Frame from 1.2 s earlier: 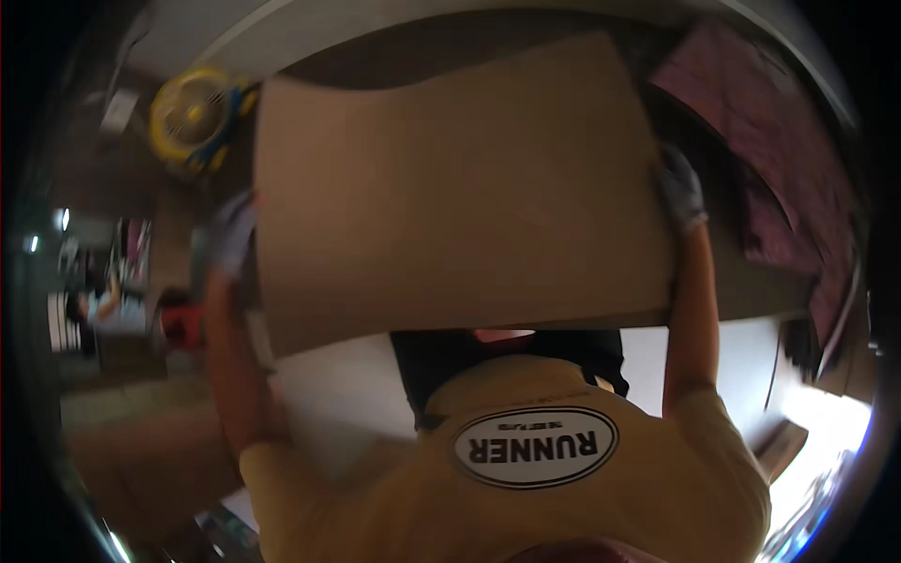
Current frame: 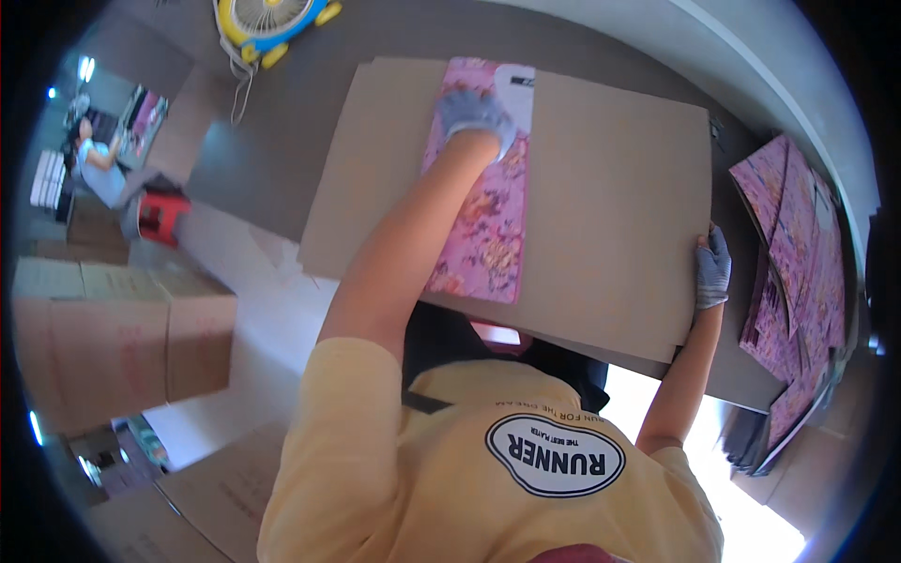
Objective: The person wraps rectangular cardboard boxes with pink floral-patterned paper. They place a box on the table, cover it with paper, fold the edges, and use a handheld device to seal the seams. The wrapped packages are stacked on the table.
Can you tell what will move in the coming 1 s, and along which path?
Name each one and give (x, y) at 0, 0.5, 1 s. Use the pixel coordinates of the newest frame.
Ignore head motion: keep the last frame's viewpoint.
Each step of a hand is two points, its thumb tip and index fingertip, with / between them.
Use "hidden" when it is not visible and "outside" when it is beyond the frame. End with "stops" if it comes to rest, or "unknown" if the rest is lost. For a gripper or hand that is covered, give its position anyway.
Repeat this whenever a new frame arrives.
flat pink floral package: (481, 183) (502, 197) (504, 194)
left hand: (503, 114)/(484, 92) (523, 111)/(494, 81) (522, 106)/(495, 78)
right hand: (699, 237)/(702, 219) (716, 235)/(717, 219) (721, 243)/(726, 227)

